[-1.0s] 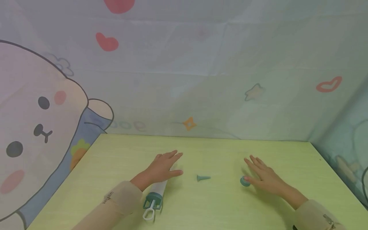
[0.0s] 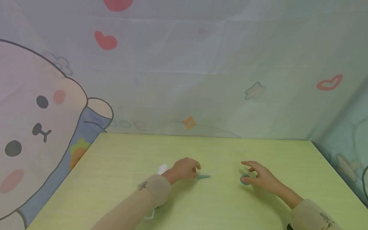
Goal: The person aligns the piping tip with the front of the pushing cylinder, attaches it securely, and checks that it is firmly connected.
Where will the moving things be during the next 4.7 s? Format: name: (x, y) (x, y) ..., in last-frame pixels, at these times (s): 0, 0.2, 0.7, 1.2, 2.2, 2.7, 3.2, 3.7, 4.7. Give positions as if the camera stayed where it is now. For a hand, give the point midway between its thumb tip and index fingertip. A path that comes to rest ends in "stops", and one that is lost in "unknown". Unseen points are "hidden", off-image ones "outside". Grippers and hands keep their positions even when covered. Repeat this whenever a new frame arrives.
slender teal piping tip: (204, 176) (204, 176) (204, 177) (203, 177) (199, 171) (204, 171) (208, 172) (212, 175) (218, 177)
teal coupler ring: (246, 180) (246, 180) (246, 179) (246, 179) (239, 173) (232, 172) (227, 173) (221, 175) (215, 178)
left hand: (196, 169) (196, 171) (197, 175) (196, 174) (193, 168) (197, 168) (201, 170) (204, 172) (209, 176)
right hand: (237, 167) (237, 168) (236, 174) (237, 175) (234, 168) (228, 168) (223, 169) (218, 171) (213, 173)

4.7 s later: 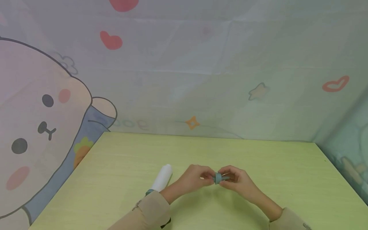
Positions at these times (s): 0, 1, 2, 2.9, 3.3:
slender teal piping tip: (221, 178) (223, 181) (226, 182) (227, 183) hidden
left hand: (212, 176) (210, 177) (175, 171) (166, 170) unknown

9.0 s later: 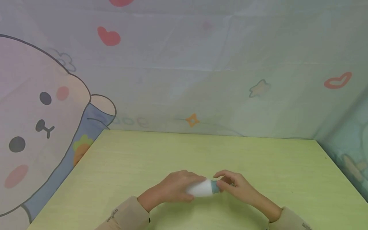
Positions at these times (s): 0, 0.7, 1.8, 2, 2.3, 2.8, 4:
white piping cylinder with plunger: (186, 190) (187, 190) (187, 191) (188, 192) (188, 193) (195, 189) (207, 167)
slender teal piping tip: (224, 186) (224, 187) (225, 185) (226, 188) (226, 190) (229, 189) (236, 168)
teal coupler ring: (215, 187) (216, 187) (216, 186) (217, 189) (218, 191) (222, 188) (230, 168)
left hand: (197, 184) (198, 184) (200, 185) (200, 186) (200, 187) (205, 184) (215, 165)
right hand: (213, 176) (214, 177) (213, 183) (213, 185) (214, 187) (218, 185) (225, 165)

